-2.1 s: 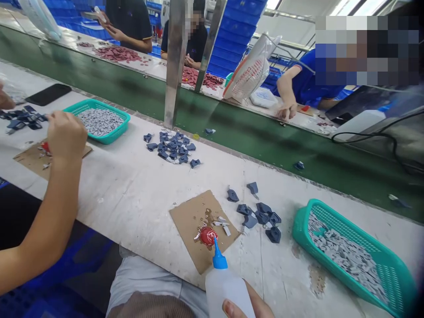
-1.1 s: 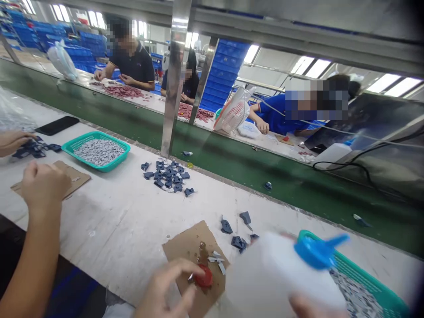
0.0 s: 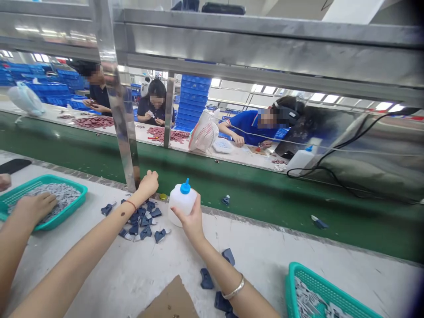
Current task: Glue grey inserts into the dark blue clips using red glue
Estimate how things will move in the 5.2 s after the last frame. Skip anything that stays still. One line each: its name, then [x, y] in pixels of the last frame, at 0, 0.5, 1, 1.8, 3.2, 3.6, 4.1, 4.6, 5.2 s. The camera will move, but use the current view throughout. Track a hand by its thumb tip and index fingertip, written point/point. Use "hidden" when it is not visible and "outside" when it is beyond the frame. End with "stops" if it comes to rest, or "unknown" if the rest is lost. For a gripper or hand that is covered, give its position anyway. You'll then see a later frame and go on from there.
white glue bottle with blue nozzle: [182, 203] [166, 201] stops
dark blue clip: hidden [138, 183] [148, 282] outside outside outside outside outside outside
dark blue clip: [227, 200] [228, 218] [229, 234] [242, 259] stops
left hand: [159, 178]/[158, 177] [139, 180]/[143, 179] [154, 269]/[164, 254] outside outside outside outside outside outside
right hand: [171, 205]/[186, 189] [200, 199]/[202, 188] [221, 236]/[220, 235] [309, 315]/outside outside outside outside outside outside

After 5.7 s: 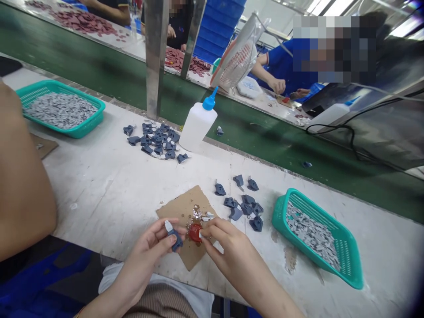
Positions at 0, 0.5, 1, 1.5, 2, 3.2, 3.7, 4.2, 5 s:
dark blue clip: [174, 238] [193, 236] [196, 240] [197, 244] [205, 236] hidden hidden hidden hidden
dark blue clip: [307, 164] [307, 164] [307, 164] [307, 164] [307, 164] [307, 164] [307, 164] [307, 164] [245, 169]
small grey insert: [201, 233] [213, 236] [204, 241] [203, 251] hidden hidden hidden hidden hidden
left hand: [178, 231]/[178, 221] [188, 228]/[189, 210] [190, 235]/[192, 222] [194, 241]/[201, 223] [205, 237]/[214, 216] [190, 107]/[186, 102] unknown
right hand: [206, 235]/[201, 241] [214, 237]/[215, 236] [204, 243]/[203, 243] [206, 251]/[204, 241] [214, 229]/[202, 225] unknown

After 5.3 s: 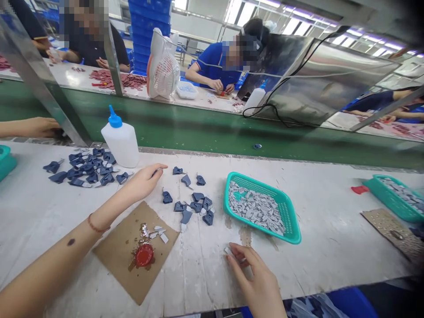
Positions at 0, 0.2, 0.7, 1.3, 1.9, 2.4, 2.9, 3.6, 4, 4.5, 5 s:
dark blue clip: [155, 173] [135, 203] [89, 248] [84, 263] [90, 274] [120, 315] [159, 295] [170, 135] [165, 133] [165, 133] hidden
dark blue clip: [258, 147] [258, 147] [258, 147] [258, 147] [258, 147] [258, 147] [258, 147] [258, 147] [258, 147] [194, 137] [161, 195]
small grey insert: [227, 251] [226, 250] [174, 253] [138, 252] [122, 266] [146, 299] [173, 281] hidden hidden hidden hidden
small grey insert: hidden hidden hidden hidden hidden hidden hidden hidden hidden [239, 205] [213, 244]
left hand: [163, 169]/[168, 167] [157, 186]/[163, 182] [114, 236]/[120, 229] [107, 257]/[112, 248] [119, 263]/[124, 253] [137, 299]/[141, 280] [181, 297]/[179, 266] [160, 141]/[160, 134] [180, 137]/[179, 132] [194, 142]/[193, 140] [162, 189]/[162, 186]
right hand: [229, 254]/[229, 248] [227, 252]/[227, 250] [178, 253]/[178, 252] [141, 251]/[137, 258] [124, 265]/[123, 268] [143, 277]/[140, 277] [178, 258]/[171, 251] [241, 195]/[235, 198] [241, 196]/[237, 201] [242, 207]/[238, 206] [216, 245]/[211, 240]

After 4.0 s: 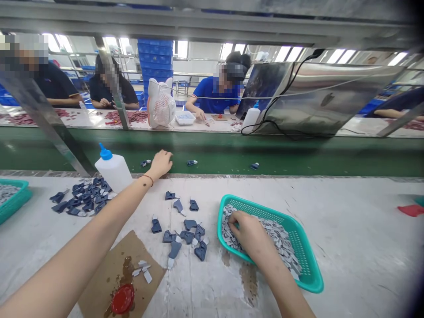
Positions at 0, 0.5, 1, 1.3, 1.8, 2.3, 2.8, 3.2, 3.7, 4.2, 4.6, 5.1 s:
dark blue clip: [192, 163] [180, 162] [106, 228] [69, 271] [41, 306] [41, 314] [55, 309] [54, 315] outside [102, 288] [152, 165] [142, 166]
dark blue clip: [254, 165] [254, 165] [254, 165] [254, 165] [254, 165] [254, 165] [254, 165] [254, 165] [254, 165] [254, 165] [254, 165] [164, 164]
small grey insert: hidden [228, 234] [203, 286] [198, 284] [128, 292] [110, 293] [102, 293] [85, 309] outside hidden hidden hidden
left hand: [172, 162]/[173, 157] [185, 165]/[185, 164] [137, 217]/[141, 213] [97, 259]/[103, 251] [69, 297]/[78, 291] [67, 311]/[76, 301] [78, 308]/[85, 298] [83, 313]/[87, 303] outside/[84, 309] [110, 290]/[118, 280] [153, 167]/[157, 164] [163, 165]/[164, 162]
right hand: [236, 223]/[231, 229] [230, 237]/[227, 236] [205, 287]/[202, 280] [201, 286]/[201, 286] [133, 294]/[130, 294] [113, 292]/[108, 303] [97, 295]/[104, 295] [83, 309]/[89, 309] [80, 303]/[92, 297] [123, 272]/[129, 260] [216, 278]/[212, 269] [234, 216]/[228, 214]

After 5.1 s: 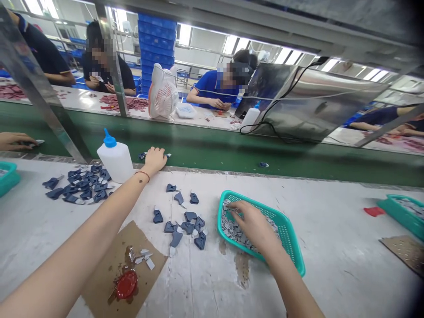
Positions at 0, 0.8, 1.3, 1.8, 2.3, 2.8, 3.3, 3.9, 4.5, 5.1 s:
dark blue clip: [166, 155] [163, 246] [110, 269] outside outside outside [117, 259] [165, 203] [189, 175] [107, 212]
dark blue clip: [264, 164] [264, 164] [264, 164] [264, 164] [264, 164] [264, 164] [264, 164] [204, 159] [197, 180] [188, 180]
small grey insert: hidden [199, 237] [137, 272] [118, 310] [151, 280] [165, 285] [165, 285] [165, 285] [165, 285] hidden
small grey insert: hidden hidden hidden hidden hidden hidden hidden [222, 282] [222, 281] [161, 279]
left hand: [165, 157]/[166, 154] [171, 230]/[164, 239] [119, 272]/[121, 280] [91, 312]/outside [109, 308]/outside outside [135, 260]/[136, 269] [201, 162]/[200, 156] [196, 181]/[195, 176] [117, 215]/[126, 207]
right hand: [233, 210]/[227, 208] [195, 238]/[197, 238] [130, 280]/[120, 273] unknown

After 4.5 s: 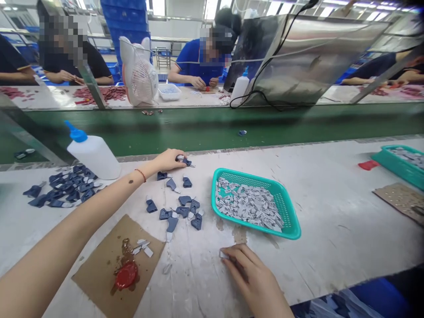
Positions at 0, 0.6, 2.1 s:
dark blue clip: [180, 159] [92, 210] [83, 294]
dark blue clip: [187, 163] [179, 165] [179, 165]
small grey insert: [223, 254] [158, 264] [90, 292]
left hand: [187, 164]/[186, 160] [100, 211]/[112, 202] [86, 297]/[86, 288]
right hand: [227, 258]/[220, 253] [162, 266]/[162, 268] [89, 292]/[91, 297]

